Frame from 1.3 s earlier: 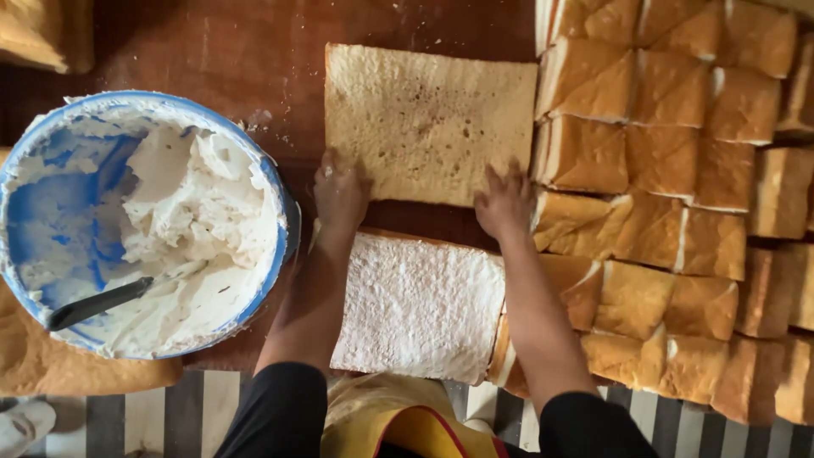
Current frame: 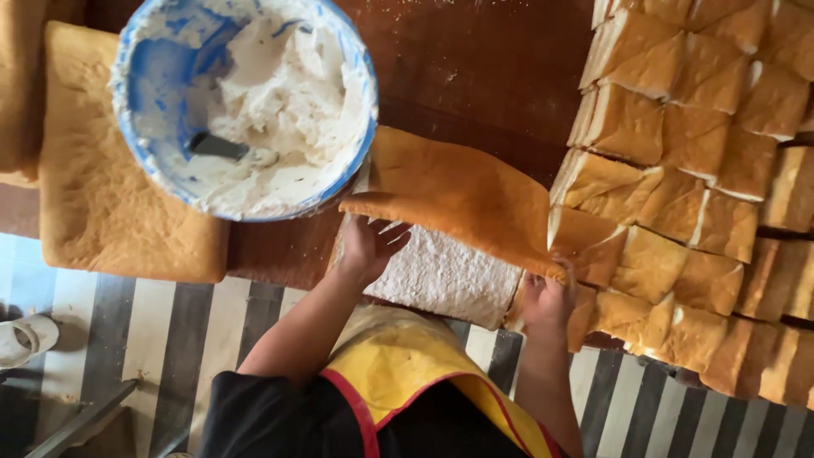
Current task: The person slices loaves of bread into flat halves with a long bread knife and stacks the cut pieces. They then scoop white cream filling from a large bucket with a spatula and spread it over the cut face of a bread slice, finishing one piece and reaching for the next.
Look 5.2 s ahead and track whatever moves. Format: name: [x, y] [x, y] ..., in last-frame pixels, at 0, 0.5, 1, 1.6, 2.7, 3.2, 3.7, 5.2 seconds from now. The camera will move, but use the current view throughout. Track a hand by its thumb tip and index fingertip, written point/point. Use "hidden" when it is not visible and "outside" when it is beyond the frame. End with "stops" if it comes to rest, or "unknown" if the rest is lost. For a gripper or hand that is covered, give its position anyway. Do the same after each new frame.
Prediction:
bread half with brown crust: [452, 201] [454, 226] [443, 249] [440, 249] [436, 230] [434, 218] stops
left hand: [369, 202]/[386, 199] [370, 238]/[376, 233] [357, 273]/[361, 269] [344, 280]/[325, 266] [347, 257]/[342, 252] [384, 294]/[395, 259] [397, 290]/[406, 266] [315, 196]/[309, 183]
right hand: [546, 265]/[559, 259] [543, 287]/[550, 277] [524, 317]/[534, 309] [511, 330]/[526, 319] [498, 302]/[494, 293] [446, 305]/[455, 287] [435, 293]/[429, 277] [497, 271]/[518, 259]

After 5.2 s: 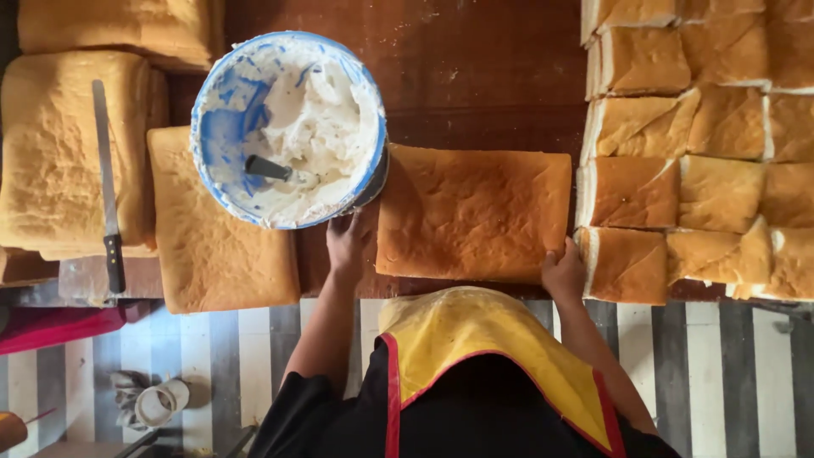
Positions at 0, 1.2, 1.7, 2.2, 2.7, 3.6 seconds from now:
bread half with brown crust: [473, 214] [473, 214] [473, 214] [472, 225] [480, 235] hidden
blue bucket of cream: [290, 131] [276, 47] [265, 14] [256, 0] stops
left hand: [360, 210]/[353, 203] [365, 124]/[371, 120] [309, 74]/[326, 71] [387, 164]/[381, 162] [410, 190]/[406, 186] [375, 257]/[376, 249]
right hand: [550, 249]/[569, 233] [552, 250]/[568, 235] [549, 250]/[564, 235] [544, 235]/[573, 223] [551, 194]/[562, 199] [550, 285]/[548, 271]

